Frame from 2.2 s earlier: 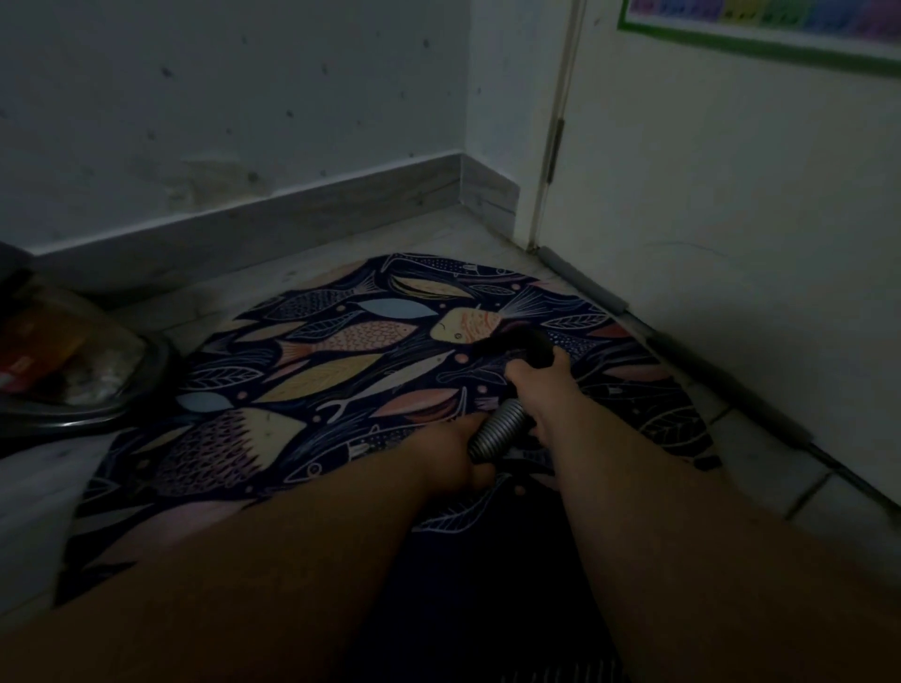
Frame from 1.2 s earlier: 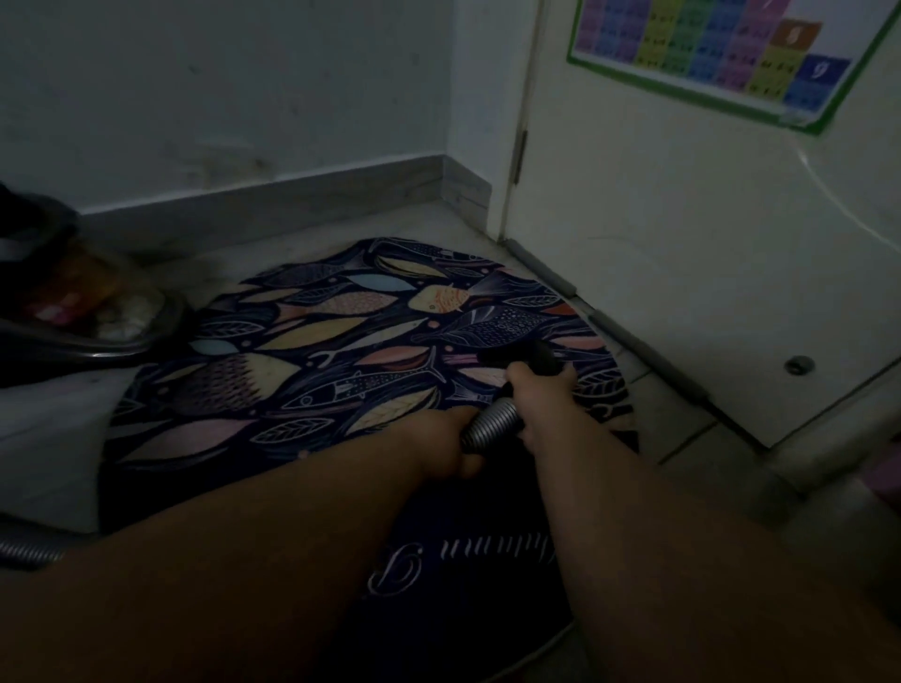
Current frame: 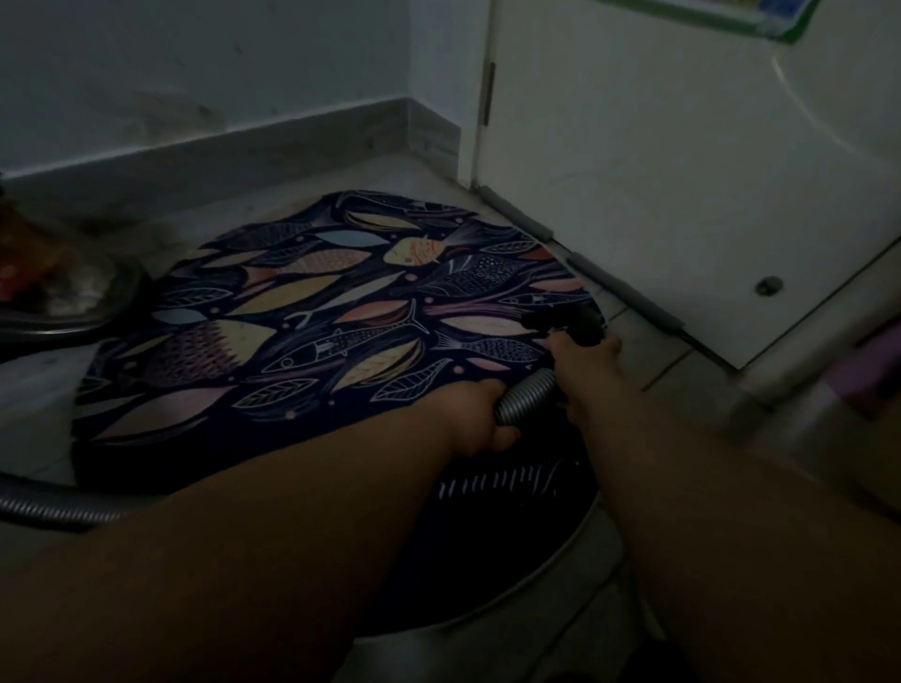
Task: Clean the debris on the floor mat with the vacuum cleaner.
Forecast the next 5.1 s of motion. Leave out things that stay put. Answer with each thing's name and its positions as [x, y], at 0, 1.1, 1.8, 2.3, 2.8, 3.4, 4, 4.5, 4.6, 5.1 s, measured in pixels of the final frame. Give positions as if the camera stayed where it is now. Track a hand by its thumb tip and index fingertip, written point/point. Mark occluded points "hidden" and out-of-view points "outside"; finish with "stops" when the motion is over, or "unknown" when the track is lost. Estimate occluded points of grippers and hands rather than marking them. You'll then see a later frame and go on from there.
vacuum hose with black nozzle handle: [580, 335] [431, 334] [186, 377] [109, 407] [267, 402] [535, 385] [615, 389] [608, 378] [602, 377] [487, 358]
left hand: [519, 431]/[506, 398] [394, 448]/[384, 409] [198, 528]/[180, 500] [141, 541]/[82, 472] [258, 538]/[231, 441] [504, 501]/[496, 412] [567, 498]/[566, 412] [558, 482]/[553, 400] [555, 481]/[549, 398] [458, 472]/[446, 388]
right hand: [549, 340]/[604, 335] [406, 344]/[457, 319] [172, 391]/[231, 346] [83, 441]/[157, 378] [245, 413]/[303, 374] [515, 396]/[562, 371] [591, 398]/[645, 381] [574, 386]/[629, 364] [568, 385]/[623, 363] [459, 368]/[512, 341]

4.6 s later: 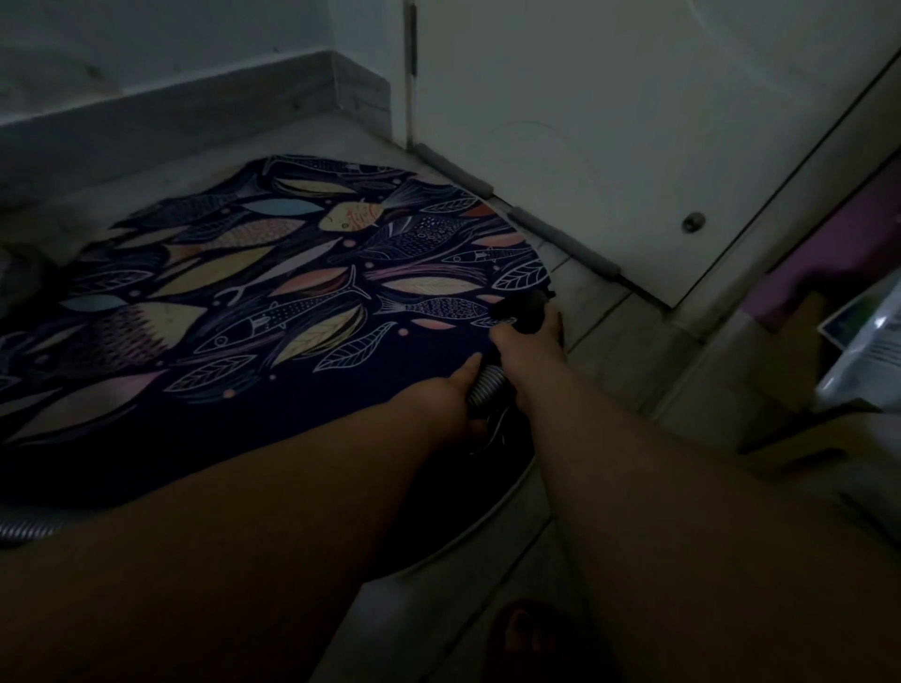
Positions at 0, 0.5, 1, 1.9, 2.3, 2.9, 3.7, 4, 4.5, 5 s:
vacuum hose with black nozzle handle: [527, 318] [409, 310] [237, 276] [38, 325] [192, 337] [465, 330] [437, 359] [312, 392] [139, 441] [141, 489]
left hand: [485, 423]/[477, 344] [385, 426]/[369, 344] [233, 384]/[206, 316] outside [181, 470]/[152, 386] [455, 455]/[424, 367] [397, 499]/[378, 404] [264, 553]/[246, 446] [67, 651]/[53, 520] outside/[64, 558]
right hand: [495, 329]/[549, 303] [382, 322]/[438, 292] [215, 290]/[268, 256] [6, 352]/[106, 317] [172, 359]/[236, 320] [445, 341]/[491, 311] [406, 373]/[478, 346] [281, 409]/[362, 364] [103, 471]/[220, 402] [96, 531]/[205, 440]

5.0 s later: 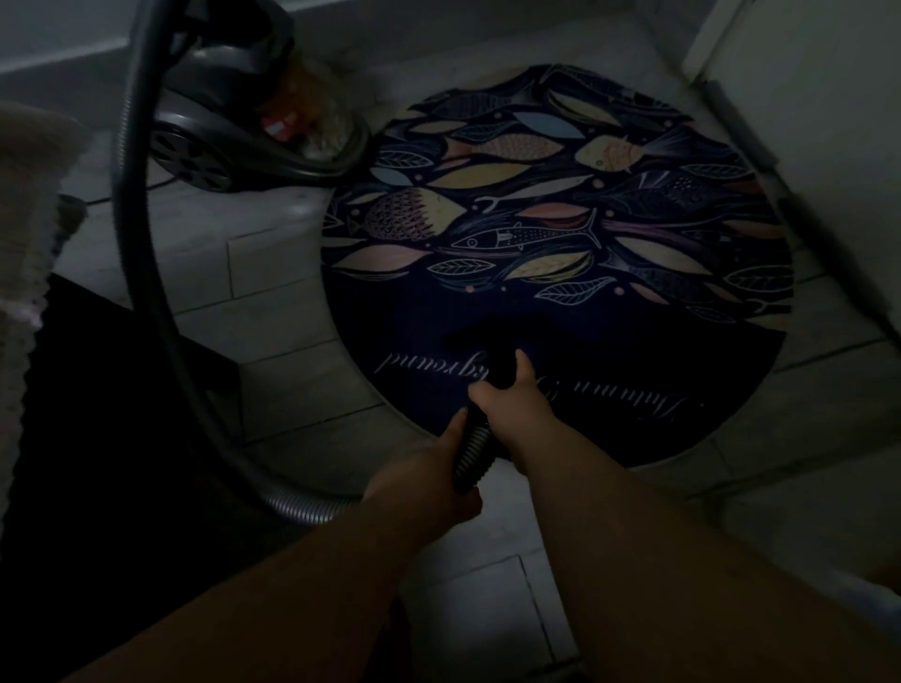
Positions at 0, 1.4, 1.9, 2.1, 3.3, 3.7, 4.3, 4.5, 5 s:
vacuum hose with black nozzle handle: [500, 370] [645, 419] [491, 428] [456, 447] [779, 515] [695, 523] [558, 453] [578, 346] [719, 76]
left hand: [473, 483]/[462, 392] [602, 521]/[589, 434] [467, 541]/[453, 451] [436, 571]/[422, 474] [734, 641]/[731, 531] [639, 643]/[644, 537] [488, 596]/[499, 474] [505, 505]/[504, 370] [643, 217]/[631, 113]
right hand: [476, 385]/[521, 349] [612, 427]/[675, 399] [462, 444]/[521, 395] [428, 470]/[481, 412] [725, 518]/[749, 488] [654, 531]/[718, 508] [515, 462]/[590, 429] [530, 359]/[615, 327] [668, 96]/[749, 95]

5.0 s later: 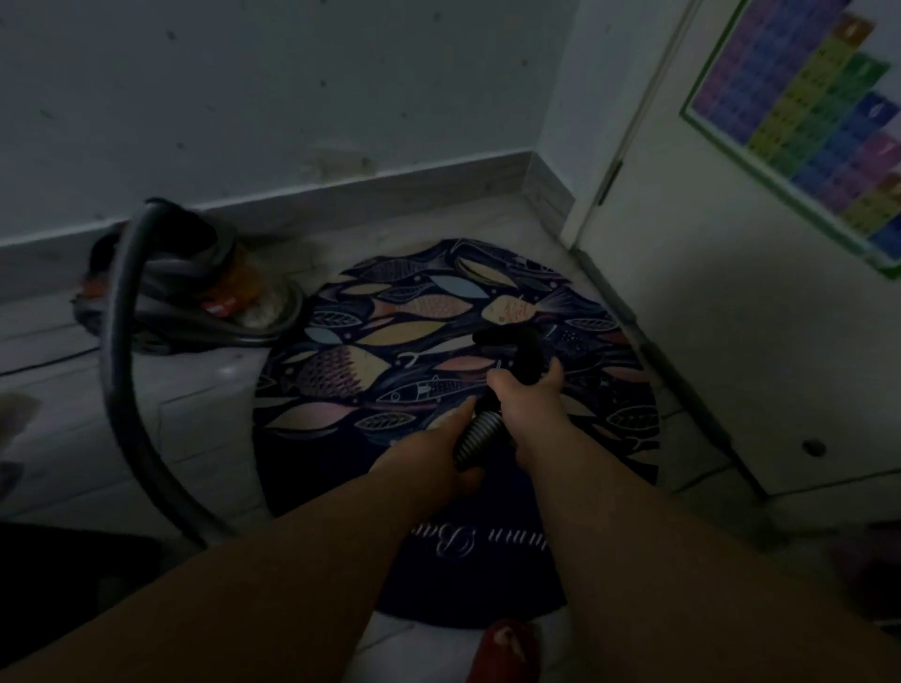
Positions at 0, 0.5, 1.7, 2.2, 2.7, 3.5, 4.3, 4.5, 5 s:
vacuum hose with black nozzle handle: [525, 363] [585, 300] [395, 275] [352, 298] [470, 308] [635, 374] [480, 330] [442, 324] [373, 320]
left hand: [483, 466]/[474, 385] [548, 363]/[546, 311] [394, 329]/[375, 293] [357, 354]/[337, 316] [463, 363]/[451, 320] [602, 427]/[604, 380] [456, 389]/[452, 345] [424, 385]/[414, 342] [365, 390]/[350, 345]
right hand: [495, 375]/[554, 360] [560, 301]/[600, 306] [379, 281]/[408, 269] [340, 308]/[365, 290] [456, 318]/[476, 306] [616, 375]/[654, 377] [462, 336]/[496, 328] [423, 333]/[456, 321] [356, 333]/[380, 314]

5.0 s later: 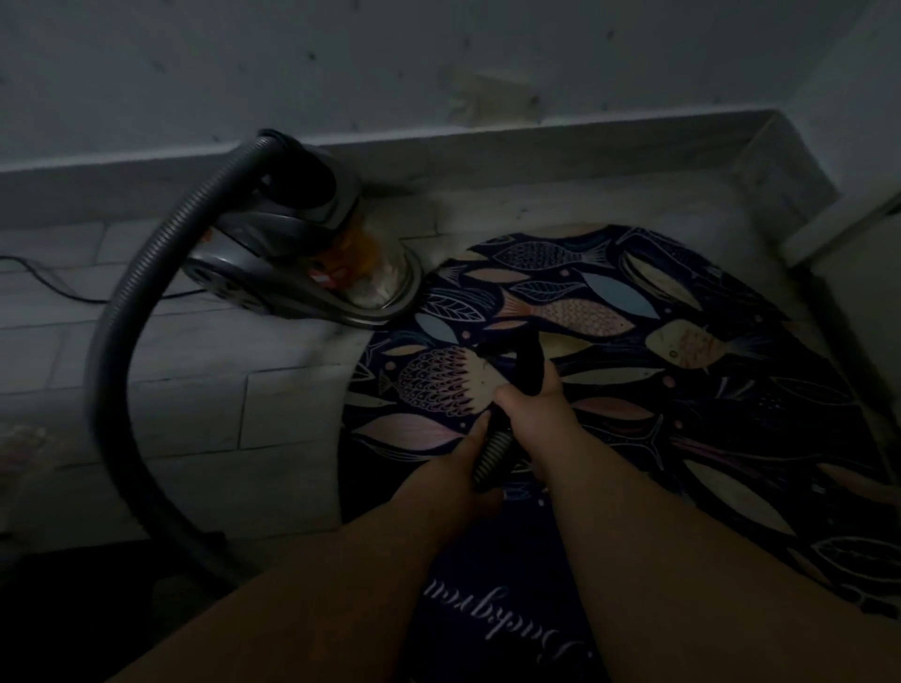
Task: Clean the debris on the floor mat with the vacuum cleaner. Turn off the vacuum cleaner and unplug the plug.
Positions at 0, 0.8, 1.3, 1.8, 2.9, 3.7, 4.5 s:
vacuum hose with black nozzle handle: [527, 373] hidden outside outside [154, 175] [153, 188] outside
gray and orange canister vacuum cleaner: [303, 239] [303, 239] [303, 239] [303, 239] [303, 239] [304, 245] [196, 246]
left hand: [501, 492]/[486, 405] outside outside outside [162, 159]/[168, 179] [161, 173]/[170, 186] outside
right hand: [498, 389]/[533, 356] outside outside outside [201, 150]/[226, 137] [214, 185]/[214, 150] [66, 193]/[47, 162]

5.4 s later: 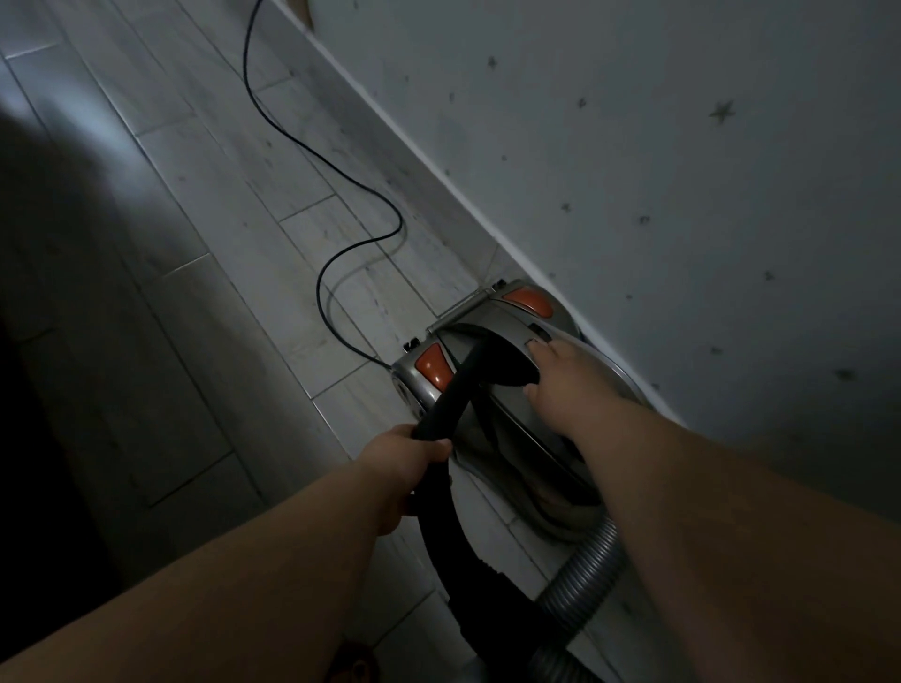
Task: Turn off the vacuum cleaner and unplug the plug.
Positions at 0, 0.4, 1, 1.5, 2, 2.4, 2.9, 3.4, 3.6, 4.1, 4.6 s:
vacuum hose with black nozzle handle: [431, 476] [436, 491] [445, 477] [452, 485] [448, 487] [448, 487] hidden hidden hidden hidden hidden
left hand: [451, 448]/[443, 436] [457, 461]/[448, 444] [472, 448]/[460, 428] [496, 406]/[461, 371] [616, 61]/[474, 2] unknown
right hand: [525, 383]/[532, 341] [526, 395]/[528, 350] [525, 391]/[528, 348] [527, 395]/[522, 342] [661, 222]/[613, 116] outside outside outside outside outside outside/[287, 7]

